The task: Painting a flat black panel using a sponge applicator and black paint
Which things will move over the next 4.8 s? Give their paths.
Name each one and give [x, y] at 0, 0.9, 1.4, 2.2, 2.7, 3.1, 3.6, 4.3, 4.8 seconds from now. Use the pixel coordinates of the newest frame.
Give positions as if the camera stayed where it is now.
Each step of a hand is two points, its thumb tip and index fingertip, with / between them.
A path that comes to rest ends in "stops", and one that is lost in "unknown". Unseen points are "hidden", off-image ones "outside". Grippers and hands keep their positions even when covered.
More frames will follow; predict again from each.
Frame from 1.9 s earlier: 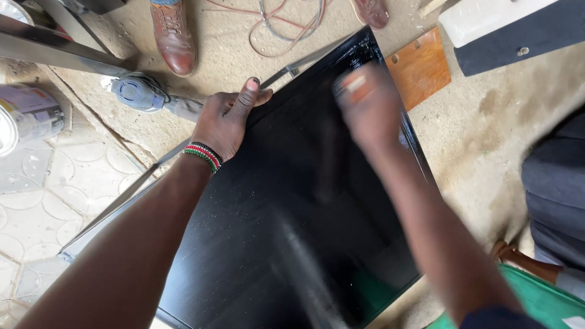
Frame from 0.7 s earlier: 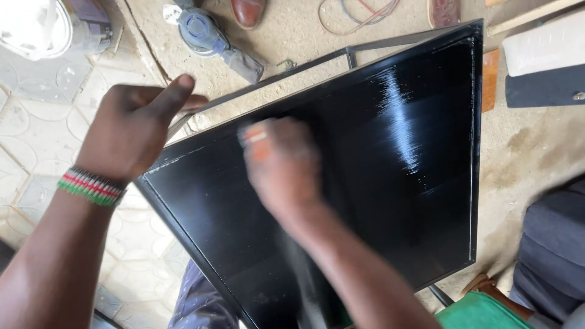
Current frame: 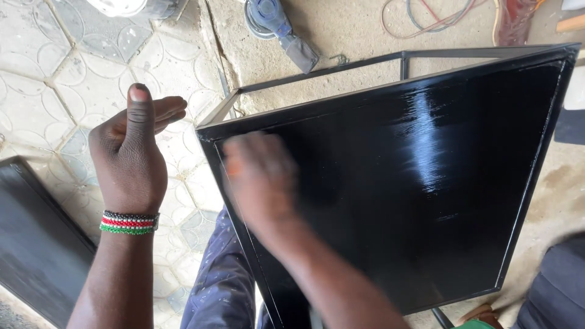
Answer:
orange sponge applicator with black paint-soaked tip: [230, 163] [388, 95] [254, 269] outside [336, 298] [331, 258] [331, 257] [329, 284] [328, 281]
left hand: [137, 85]/[177, 102] [108, 203]/[165, 167] [119, 277]/[142, 239] outside [315, 324]/[314, 311] [325, 302]/[324, 286] [320, 297]/[320, 282] [311, 290]/[316, 273] [312, 290]/[316, 273]
right hand: [232, 157]/[231, 150] [372, 78]/[373, 75] [253, 266]/[262, 255] outside [336, 300]/[338, 296] [328, 256]/[327, 254] [327, 256]/[326, 255] [331, 280]/[333, 282] [332, 273]/[333, 279]

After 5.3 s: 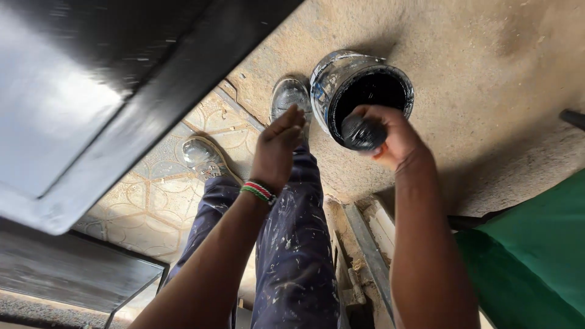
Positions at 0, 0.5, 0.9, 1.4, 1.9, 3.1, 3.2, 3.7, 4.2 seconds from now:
orange sponge applicator with black paint-soaked tip: [365, 134] [244, 277] [27, 274] hidden hidden hidden hidden hidden hidden
left hand: [295, 133]/[294, 108] [76, 187]/[99, 171] outside unknown
right hand: [357, 114]/[352, 123] [282, 237]/[234, 239] unknown

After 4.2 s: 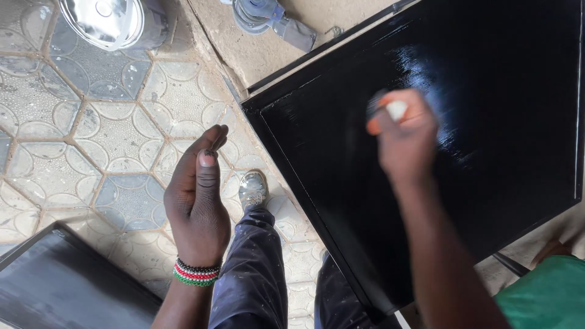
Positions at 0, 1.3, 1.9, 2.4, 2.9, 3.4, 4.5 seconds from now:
orange sponge applicator with black paint-soaked tip: [384, 111] [317, 201] [314, 269] [466, 301] [396, 255] [390, 237] [393, 244]
left hand: [209, 156]/[216, 130] [248, 198]/[240, 162] [326, 264]/[316, 220] outside [403, 279]/[396, 263] [395, 274]/[389, 258] [388, 278]/[384, 260]
right hand: [375, 112]/[377, 104] [314, 199]/[317, 192] [312, 277]/[319, 264] [466, 304]/[465, 297] [395, 254]/[396, 250] [386, 239]/[387, 236] [391, 246]/[389, 243]

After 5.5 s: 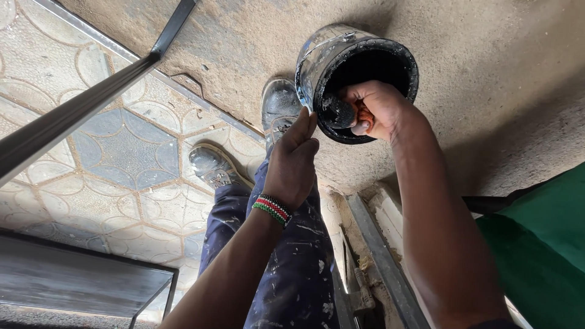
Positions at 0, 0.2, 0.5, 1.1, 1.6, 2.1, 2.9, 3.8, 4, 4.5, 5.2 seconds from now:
orange sponge applicator with black paint-soaked tip: [342, 112] [350, 108] [342, 113] [342, 108] [439, 122] hidden hidden hidden hidden hidden hidden
left hand: [313, 143]/[305, 107] [311, 143]/[305, 108] [316, 146]/[310, 111] [313, 146]/[305, 110] [343, 150]/[344, 103] unknown
right hand: [350, 96]/[350, 99] [349, 91]/[353, 96] [343, 97]/[349, 103] [340, 94]/[339, 99] [453, 86]/[427, 90] unknown

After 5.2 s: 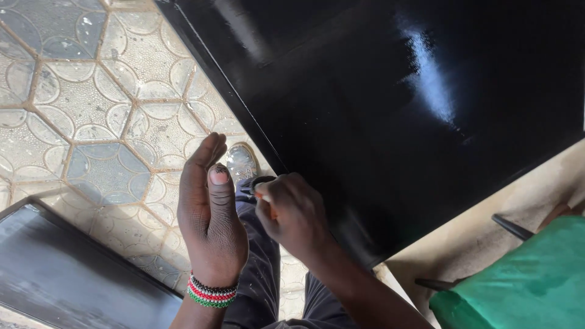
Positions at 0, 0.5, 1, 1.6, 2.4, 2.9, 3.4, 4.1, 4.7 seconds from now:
orange sponge applicator with black paint-soaked tip: [262, 190] [297, 196] [343, 170] [447, 245] [400, 223] [383, 215] [386, 220] [468, 244] [381, 201]
left hand: [216, 168]/[212, 138] [242, 177]/[233, 144] [272, 189]/[263, 155] [505, 277]/[493, 264] [389, 233]/[381, 217] [380, 231]/[373, 218] [373, 232]/[371, 214] [463, 274]/[462, 258] [266, 223]/[276, 222]
right hand: [271, 194]/[273, 185] [304, 194]/[309, 184] [345, 172]/[350, 165] [451, 246]/[450, 242] [377, 202]/[378, 196] [389, 213]/[389, 211] [390, 215]/[393, 215] [481, 233]/[466, 233] [374, 199]/[376, 191]

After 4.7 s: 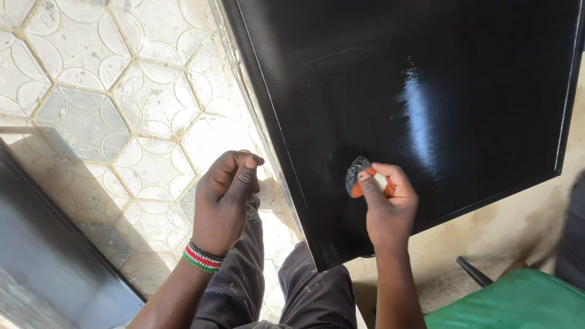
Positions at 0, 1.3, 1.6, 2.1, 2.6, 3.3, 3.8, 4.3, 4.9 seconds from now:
orange sponge applicator with black paint-soaked tip: [365, 178] [381, 151] [350, 147] [288, 193] [280, 211] [413, 200] [291, 281] [385, 299] [356, 226]
left hand: [253, 164]/[262, 169] [255, 148]/[248, 124] [238, 147]/[228, 119] [247, 163]/[232, 131] [273, 178]/[258, 144] [309, 205]/[287, 161] [327, 266]/[312, 225] outside/[396, 322] [371, 261]/[364, 249]
right hand: [359, 175]/[362, 169] [371, 151]/[376, 145] [346, 152]/[351, 146] [286, 196]/[290, 192] [289, 218]/[295, 213] [401, 200]/[408, 198] [294, 283]/[296, 279] [393, 299]/[387, 294] [357, 229]/[360, 222]

